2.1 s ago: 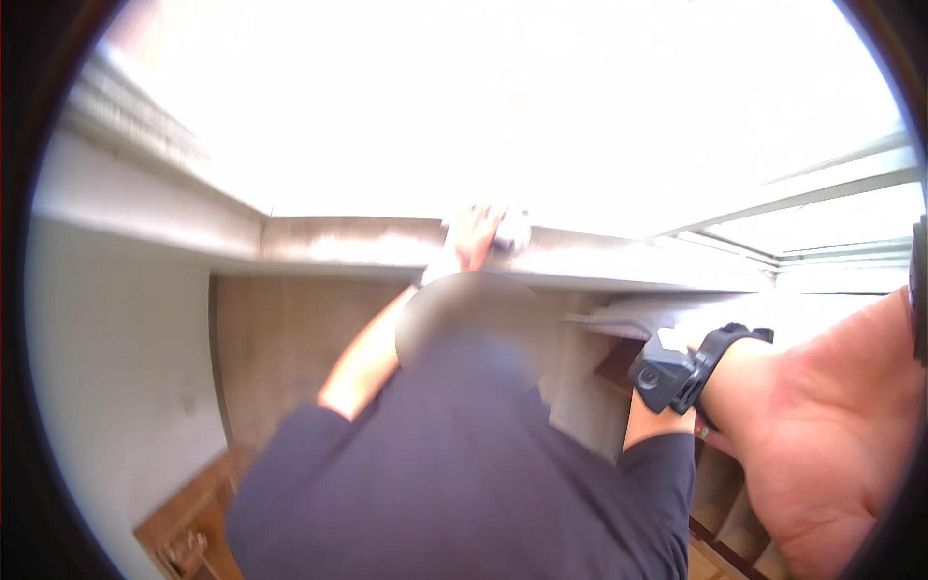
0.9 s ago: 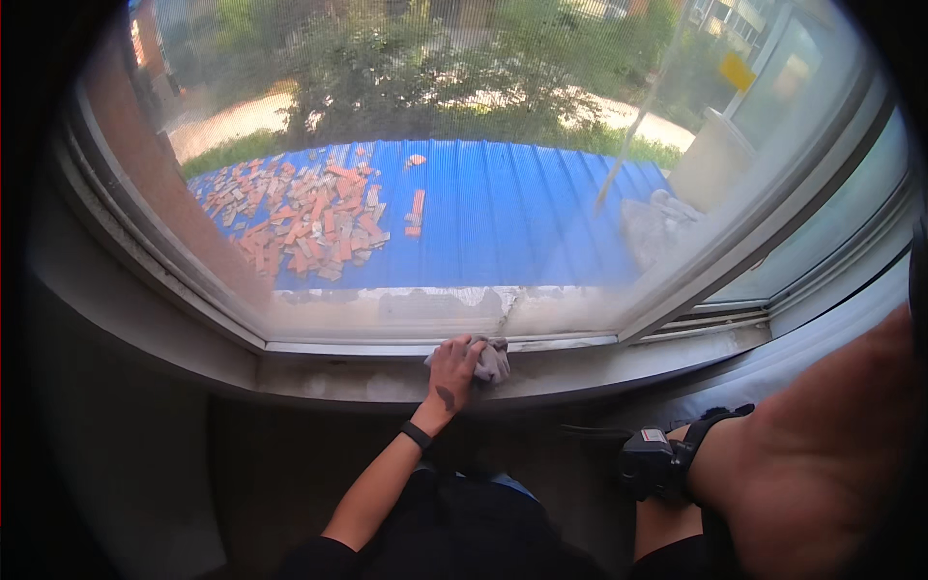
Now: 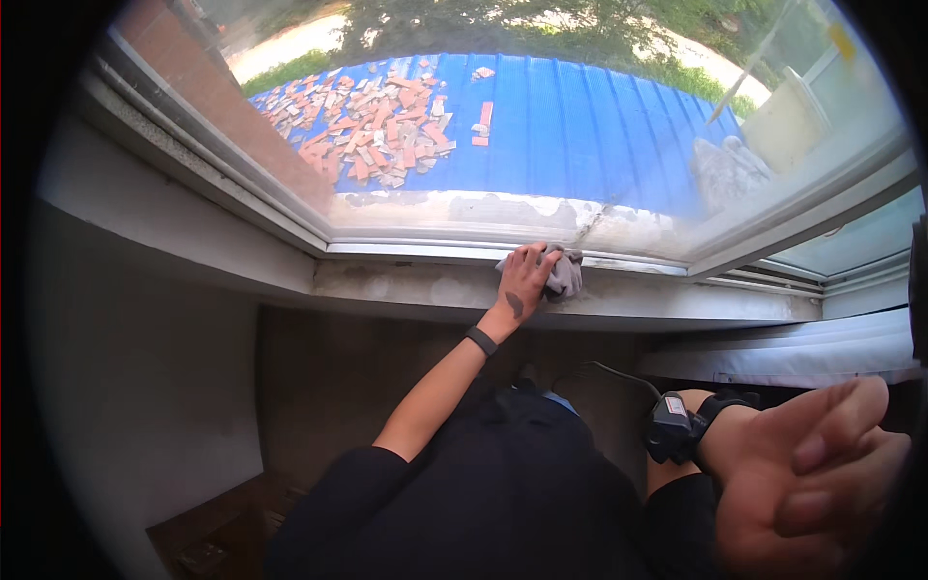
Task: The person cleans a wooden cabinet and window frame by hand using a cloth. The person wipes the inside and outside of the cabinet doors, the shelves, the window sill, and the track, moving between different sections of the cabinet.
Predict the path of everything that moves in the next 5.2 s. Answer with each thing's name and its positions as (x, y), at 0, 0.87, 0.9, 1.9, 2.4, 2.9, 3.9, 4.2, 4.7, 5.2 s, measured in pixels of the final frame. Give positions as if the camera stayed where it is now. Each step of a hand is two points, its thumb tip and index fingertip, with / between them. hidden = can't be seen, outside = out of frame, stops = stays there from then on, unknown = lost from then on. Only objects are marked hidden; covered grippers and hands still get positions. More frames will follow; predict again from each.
gray cleaning cloth: (555, 273) (551, 273) (549, 274) (519, 269) (505, 277) (479, 279) (657, 297) (625, 296) (470, 280) (339, 287)
left hand: (537, 278)/(554, 257) (535, 276)/(554, 254) (536, 277)/(554, 255) (494, 270)/(503, 231) unknown

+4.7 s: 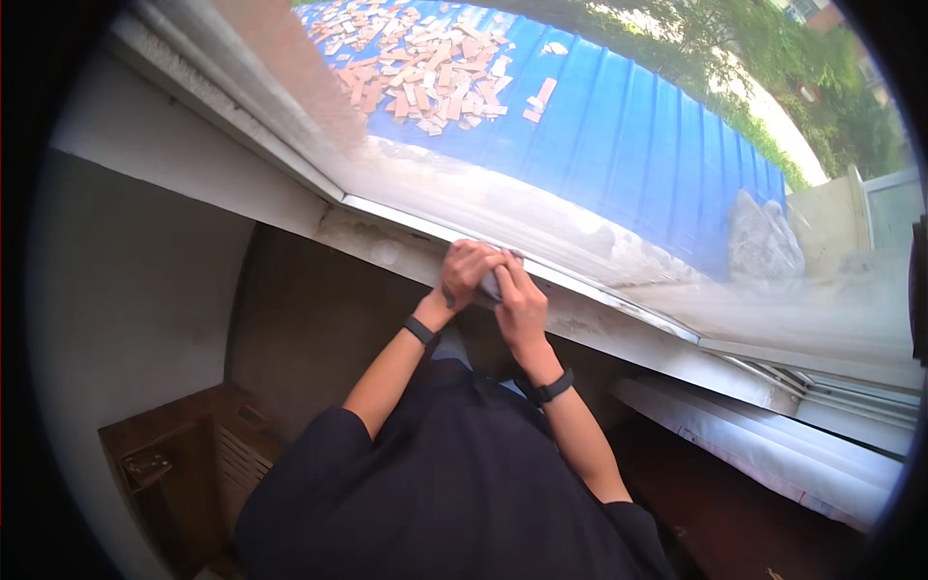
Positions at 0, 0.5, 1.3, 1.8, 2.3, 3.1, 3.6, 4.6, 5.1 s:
gray cleaning cloth: (493, 277) (350, 241) (451, 276) (566, 322) (638, 352) (587, 331) (683, 384) (675, 469) (704, 565)
left hand: (499, 269)/(501, 255) (347, 243)/(344, 226) (425, 282)/(441, 262) (533, 324)/(564, 306) (609, 357)/(639, 340) (560, 339)/(586, 318) (663, 384)/(688, 372) (662, 468)/(684, 457) (694, 558)/(706, 567)
right hand: (508, 289)/(497, 260) (357, 251)/(346, 231) (446, 287)/(445, 268) (562, 327)/(565, 311) (630, 361)/(635, 343) (584, 343)/(587, 324) (676, 388)/(684, 378) (673, 482)/(688, 467) (684, 577)/(699, 574)

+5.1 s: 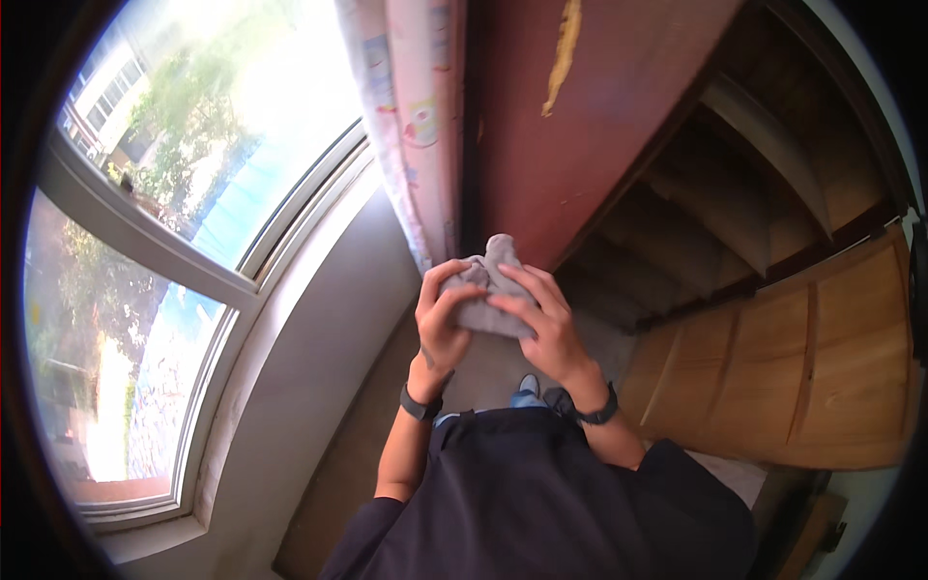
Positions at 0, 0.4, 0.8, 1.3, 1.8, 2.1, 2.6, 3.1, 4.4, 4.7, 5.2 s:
gray cleaning cloth: (489, 290) (594, 169) (510, 225) (357, 252) (487, 242) (617, 222) (712, 219) (664, 189) (786, 377) (801, 419) (798, 420)
red-brown wooden cabinet door: (573, 123) (532, 53) (471, 67) (349, 121) (345, 132) (390, 147) (390, 147) (390, 147) hidden hidden hidden
left hand: (472, 310)/(482, 291) (579, 218)/(591, 178) (512, 277)/(480, 235) (375, 274)/(349, 261) (477, 256)/(484, 238) (610, 248)/(619, 216) (695, 238)/(709, 219) (655, 215)/(664, 195) (792, 359)/(809, 360) (793, 411)/(805, 420) (788, 416)/(801, 422)
right hand: (524, 319)/(496, 304) (602, 247)/(596, 197) (515, 279)/(514, 252) (395, 274)/(386, 266) (492, 272)/(488, 253) (619, 246)/(628, 220) (704, 243)/(716, 227) (657, 217)/(668, 196) (788, 364)/(813, 362) (788, 418)/(808, 423) (792, 414)/(805, 423)

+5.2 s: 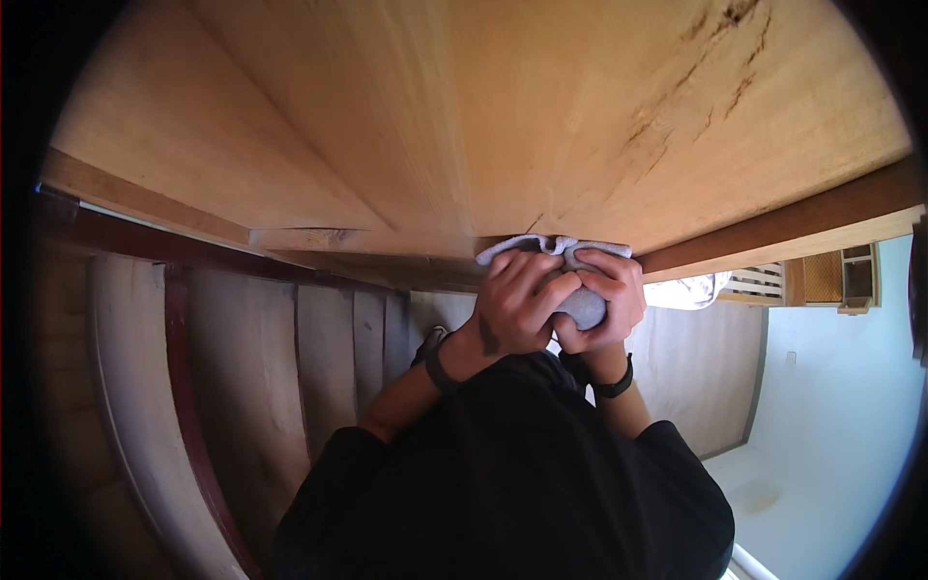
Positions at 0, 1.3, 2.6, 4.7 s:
gray cleaning cloth: (570, 277) (562, 276) (589, 282) (799, 248)
left hand: (563, 303)/(575, 273) (569, 316)/(570, 280) (582, 298)/(594, 289) (781, 306)/(811, 292)
right hand: (561, 301)/(580, 272) (548, 307)/(575, 280) (605, 310)/(609, 297) (799, 260)/(806, 246)

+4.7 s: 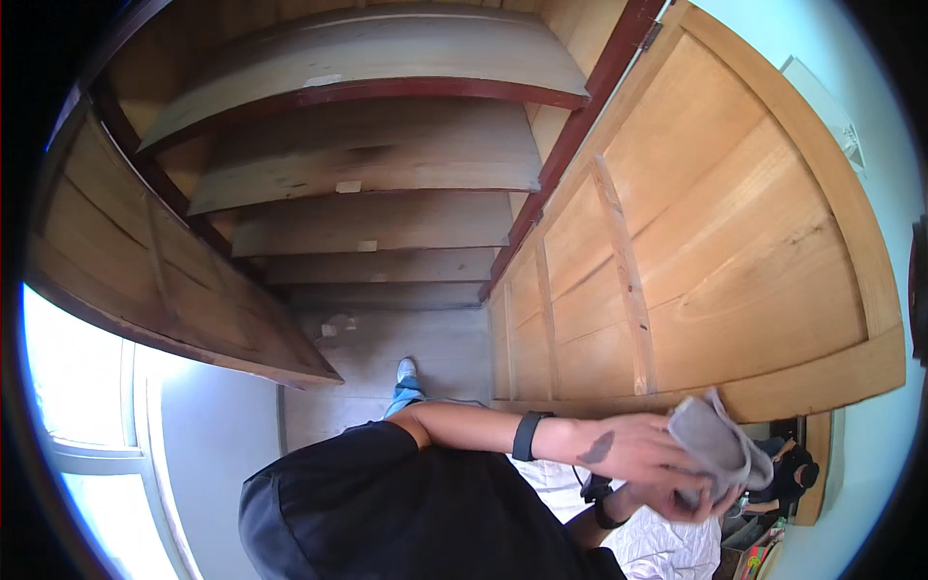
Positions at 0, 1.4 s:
gray cleaning cloth: (716, 448) (365, 259)
red-brown wooden cabinet door: (667, 275) (406, 129)
left hand: (657, 483)/(694, 485) (402, 270)/(379, 249)
right hand: (703, 471)/(715, 475) (394, 278)/(400, 263)

